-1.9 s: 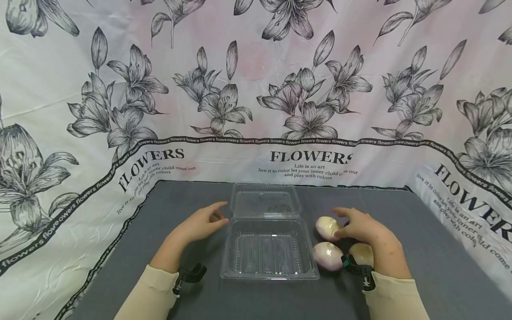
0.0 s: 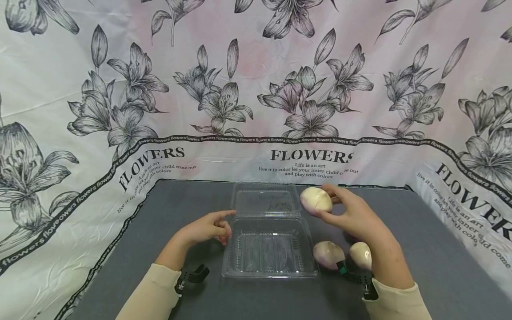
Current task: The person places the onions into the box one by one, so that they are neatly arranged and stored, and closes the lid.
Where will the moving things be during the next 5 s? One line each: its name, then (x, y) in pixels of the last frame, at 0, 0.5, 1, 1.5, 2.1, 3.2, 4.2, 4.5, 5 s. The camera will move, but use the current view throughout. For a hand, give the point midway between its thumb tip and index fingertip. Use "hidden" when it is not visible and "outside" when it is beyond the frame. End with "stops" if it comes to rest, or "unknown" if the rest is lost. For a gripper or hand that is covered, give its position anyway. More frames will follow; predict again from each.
cream onion with purple base: (316, 201) (286, 208) (263, 217) (254, 223) (249, 234) stops
right hand: (320, 199) (292, 208) (271, 216) (262, 222) (256, 232) (257, 232) (294, 202) (307, 195) (326, 190)

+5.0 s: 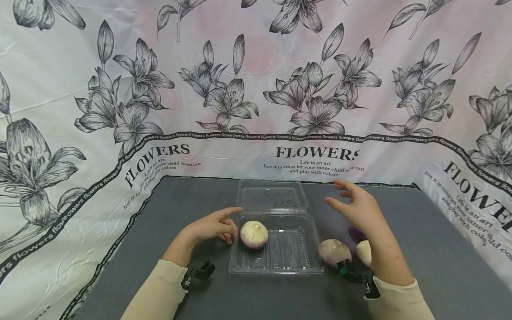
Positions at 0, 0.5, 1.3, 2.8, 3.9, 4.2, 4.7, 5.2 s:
deep purple onion: (359, 233) (359, 233) (359, 233) (367, 221) (320, 209) (308, 212) (294, 221) (289, 228)
right hand: (332, 188) (352, 189) (372, 204) (373, 214) (328, 204) (316, 209) (301, 217) (295, 224)

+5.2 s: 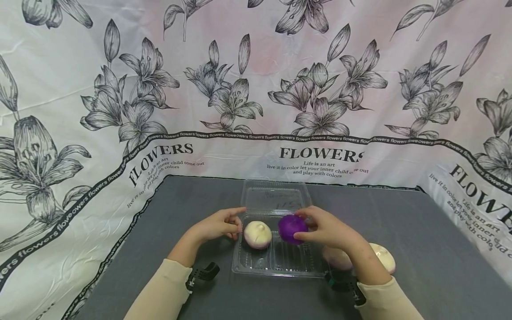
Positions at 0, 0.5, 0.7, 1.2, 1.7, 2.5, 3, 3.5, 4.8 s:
cream onion with purple base: (382, 258) (382, 258) (382, 258) (382, 258) (382, 258) (382, 258) (382, 258) (373, 262) (365, 242)
right hand: (298, 225) (293, 229) (293, 230) (294, 231) (300, 223) (324, 216) (349, 229) (373, 247) (365, 234)

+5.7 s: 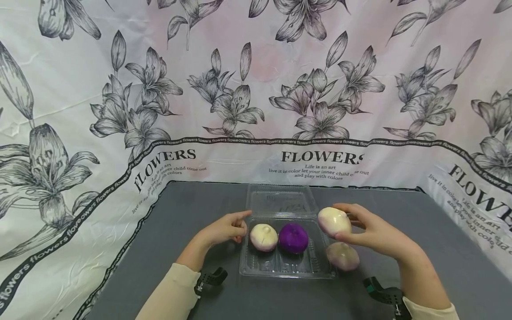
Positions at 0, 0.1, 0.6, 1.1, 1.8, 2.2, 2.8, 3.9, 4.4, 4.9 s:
cream onion with purple base: (334, 223) (328, 224) (293, 242) (276, 255) (266, 256) stops
right hand: (336, 219) (330, 220) (296, 239) (280, 253) (271, 252) (269, 253) (276, 249) (337, 230) (348, 243) (347, 250)

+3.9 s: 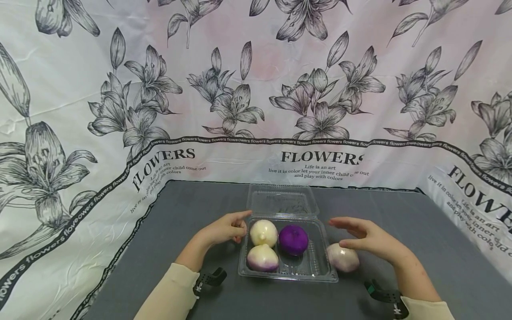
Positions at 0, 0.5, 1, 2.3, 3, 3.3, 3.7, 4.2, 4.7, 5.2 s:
pale pinkish onion: (343, 258) (343, 258) (342, 257) (347, 237) (322, 249) (312, 257) (307, 261) (303, 258) (301, 260) (301, 262)
right hand: (337, 231) (348, 243) (346, 251) (355, 232) (330, 242) (319, 250) (313, 254) stops

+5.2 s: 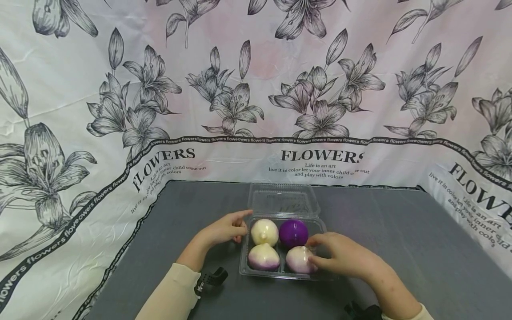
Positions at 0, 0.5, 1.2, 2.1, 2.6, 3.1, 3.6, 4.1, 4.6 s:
right hand: (310, 252) (322, 225) (318, 219) stops

